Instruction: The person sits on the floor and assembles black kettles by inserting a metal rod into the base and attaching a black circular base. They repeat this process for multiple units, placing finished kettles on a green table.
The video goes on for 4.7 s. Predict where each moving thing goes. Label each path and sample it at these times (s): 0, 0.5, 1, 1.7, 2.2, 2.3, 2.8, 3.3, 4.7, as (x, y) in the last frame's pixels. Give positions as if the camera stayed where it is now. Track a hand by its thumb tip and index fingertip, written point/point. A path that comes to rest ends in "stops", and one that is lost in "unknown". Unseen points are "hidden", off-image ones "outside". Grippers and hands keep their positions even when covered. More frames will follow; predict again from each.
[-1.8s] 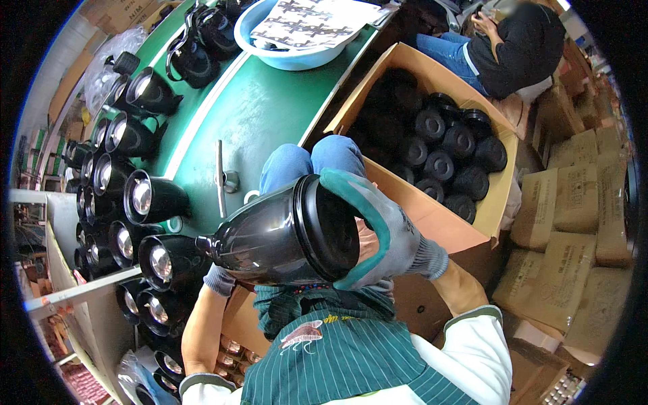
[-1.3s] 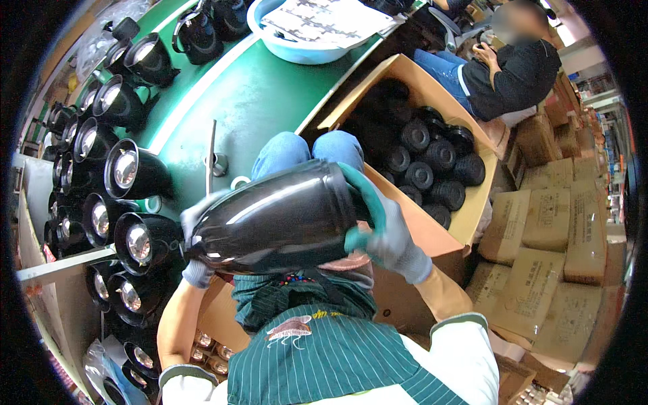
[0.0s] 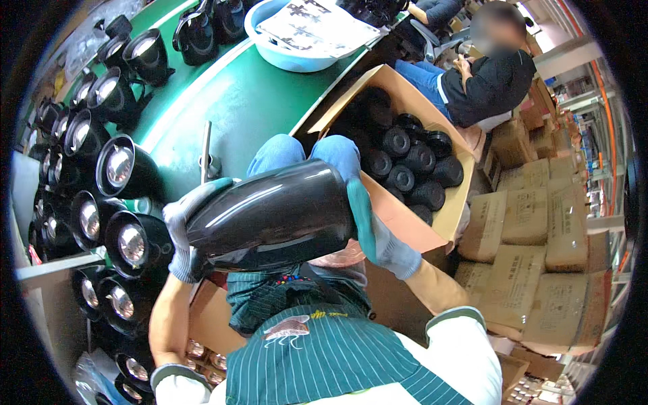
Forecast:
black kettle body: (268, 218) (290, 220) (299, 248) (304, 250) (304, 250) (304, 250) (304, 250) (304, 250) (229, 67)
black circular base: (346, 202) (362, 206) (303, 222) (306, 237) (306, 237) (306, 237) (306, 237) (306, 237) hidden
metal T-handle socket wrench: (208, 157) (208, 157) (206, 157) (309, 197) (312, 220) (310, 219) (321, 225) (326, 225) (224, 154)
left hand: (226, 206)/(226, 182) (246, 207)/(247, 181) (218, 165)/(194, 153) (309, 231)/(292, 181) (305, 177)/(305, 173) (315, 171)/(319, 167) (373, 181)/(363, 200) (404, 191)/(388, 220) (218, 93)/(206, 64)
right hand: (338, 219)/(332, 183) (363, 188)/(344, 173) (293, 247)/(297, 185) (318, 156)/(296, 156) (368, 254)/(346, 256) (358, 290)/(349, 282) (284, 319)/(288, 296) (255, 298)/(256, 276) (268, 68)/(239, 83)

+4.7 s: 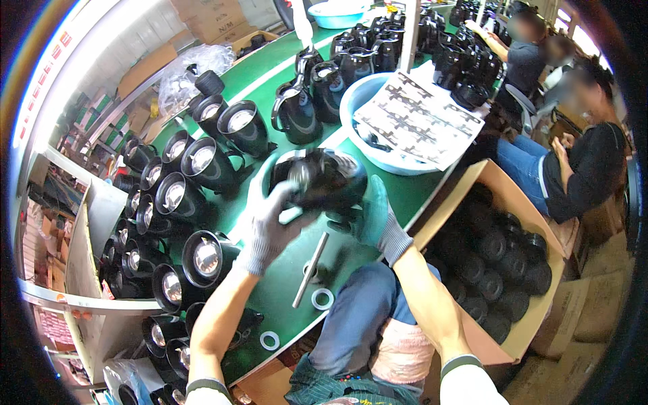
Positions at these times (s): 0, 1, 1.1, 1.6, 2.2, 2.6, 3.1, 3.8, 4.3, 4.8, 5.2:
black kettle body: (319, 182) (302, 114) stops
black kettle body: (243, 127) (229, 125) (219, 134) (368, 365) (340, 333) (321, 319) (361, 320) (341, 358) (354, 370) (350, 380) (337, 384)
black circular base: hidden hidden hidden hidden (544, 279) (515, 261) (474, 260) (391, 391) (419, 363) (414, 386) (405, 378)
left hand: (306, 218)/(291, 188) (244, 145)/(237, 128) (239, 161)/(234, 141) (261, 339)/(258, 305) (314, 315)/(308, 293) (314, 313)/(307, 295) (343, 317)/(345, 292) (329, 343)/(349, 332) (311, 353)/(323, 341) (303, 342)/(303, 324) (298, 348)/(293, 332)
right hand: (362, 181)/(332, 191) (318, 160)/(319, 146) (308, 176)/(314, 132) (389, 367)/(402, 352) (454, 331)/(449, 313) (498, 255)/(522, 265) (468, 304)/(479, 269) (392, 404)/(408, 347) (410, 352)/(407, 318) (399, 396)/(418, 329) (408, 362)/(413, 311)

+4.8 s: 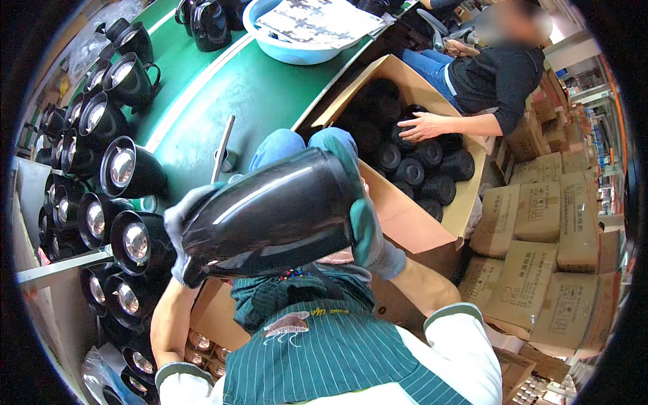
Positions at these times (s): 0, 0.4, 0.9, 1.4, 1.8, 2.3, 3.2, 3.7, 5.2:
black kettle body: (271, 215) (261, 211) (283, 218) (277, 230) (291, 202) (270, 216) (304, 208) (303, 241) (303, 241)
black circular base: (346, 194) (333, 184) (352, 203) (362, 217) (364, 176) (346, 208) (373, 174) (305, 234) (305, 234)
metal T-handle socket wrench: (224, 154) (224, 154) (224, 154) (224, 154) (224, 154) (224, 154) (224, 154) (213, 147) (297, 206)
left hand: (219, 207)/(216, 188) (213, 207)/(204, 187) (236, 215)/(236, 193) (247, 211)/(258, 201) (240, 196)/(235, 171) (227, 199)/(228, 187) (267, 225)/(255, 194) (225, 160)/(208, 146) (305, 230)/(285, 173)
right hand: (338, 236)/(335, 162) (332, 187)/(323, 139) (339, 214)/(348, 170) (349, 286)/(348, 198) (356, 182)/(337, 146) (329, 249)/(336, 164) (372, 171)/(350, 148) (308, 207)/(308, 164) (301, 166)/(282, 165)

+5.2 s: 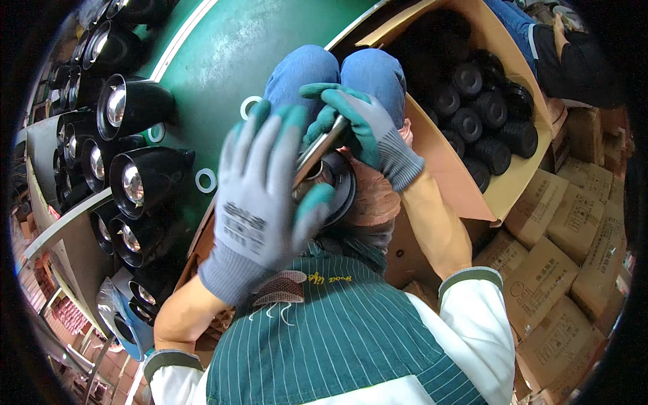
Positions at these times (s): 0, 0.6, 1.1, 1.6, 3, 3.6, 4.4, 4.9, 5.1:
black kettle body: (322, 202) (322, 202) (322, 202) (322, 202) (320, 210) (330, 51) outside stops
black circular base: (324, 189) (324, 189) (324, 189) (324, 189) (328, 175) (436, 31) hidden hidden hidden
metal T-handle socket wrench: (314, 157) (304, 169) (326, 161) (334, 159) (221, 54) (230, 57) stops
left hand: (318, 193)/(298, 112) (286, 113)/(316, 78) (302, 144)/(307, 104) (353, 99)/(358, 92) (230, 62)/(225, 74) (241, 119)/(204, 61) unknown
right hand: (332, 98)/(307, 92) (409, 187)/(372, 217) (388, 119)/(375, 134) (358, 270)/(365, 247) (325, 232)/(343, 160) (434, 54)/(389, 40) outside (256, 11)/(256, 4) outside

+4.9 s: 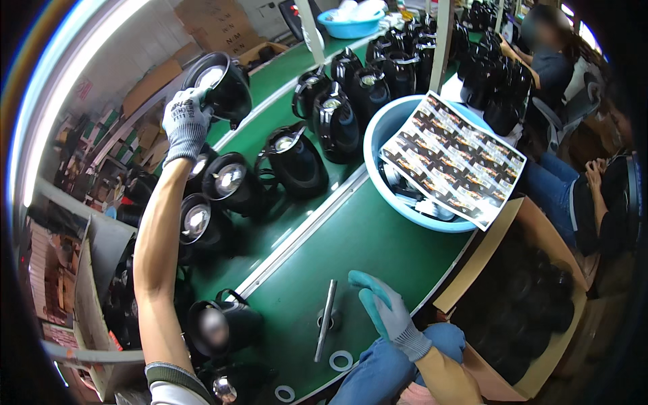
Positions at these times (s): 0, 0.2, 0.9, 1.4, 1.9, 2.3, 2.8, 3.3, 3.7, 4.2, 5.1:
black kettle body: (221, 89) (200, 100) outside (347, 392) (376, 398) outside outside outside outside outside outside
black circular base: hidden hidden hidden (529, 339) (516, 335) outside outside outside outside outside hidden
left hand: (208, 107)/(207, 94) (183, 141)/(180, 121) (316, 397)/(318, 379) (342, 381)/(347, 365) (351, 384)/(359, 371) (328, 382)/(337, 372) (321, 376)/(332, 370) (322, 394)/(341, 384) (339, 401)/(334, 380) outside (345, 398)/(352, 387)
right hand: (362, 295)/(359, 274) (365, 311)/(372, 267) outside (504, 328)/(509, 318) (493, 341)/(532, 320) outside outside outside outside/(445, 392) outside/(440, 389) outside

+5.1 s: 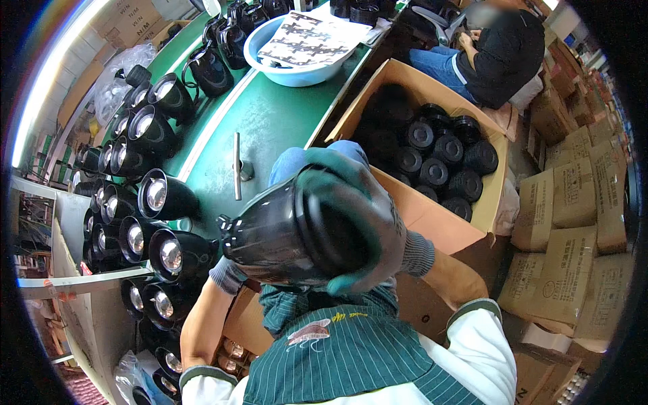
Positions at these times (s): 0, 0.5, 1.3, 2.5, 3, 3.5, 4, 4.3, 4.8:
black kettle body: (273, 235) (272, 224) (297, 232) (317, 246) (317, 246) (317, 246) (317, 246) (317, 246) hidden
black circular base: (334, 231) (331, 210) (358, 209) (310, 223) (310, 223) (310, 223) (310, 223) (310, 223) hidden
metal T-handle socket wrench: (239, 167) (239, 167) (239, 167) (239, 164) (309, 204) (313, 213) (308, 213) (340, 223) (310, 212)
left hand: (271, 229)/(274, 218) (230, 220)/(232, 206) (241, 229)/(242, 205) (254, 176)/(229, 163) (298, 228)/(299, 189) (313, 222)/(293, 175) (316, 174)/(330, 147) (369, 185)/(385, 174) (322, 215)/(320, 197)
right hand: (327, 291)/(311, 182) (332, 265)/(335, 184) (335, 242)/(338, 189) (300, 216)/(313, 175) (350, 155)/(324, 157) (332, 174)/(312, 175) (333, 297)/(332, 283) (300, 301)/(304, 286) (337, 249)/(303, 236)

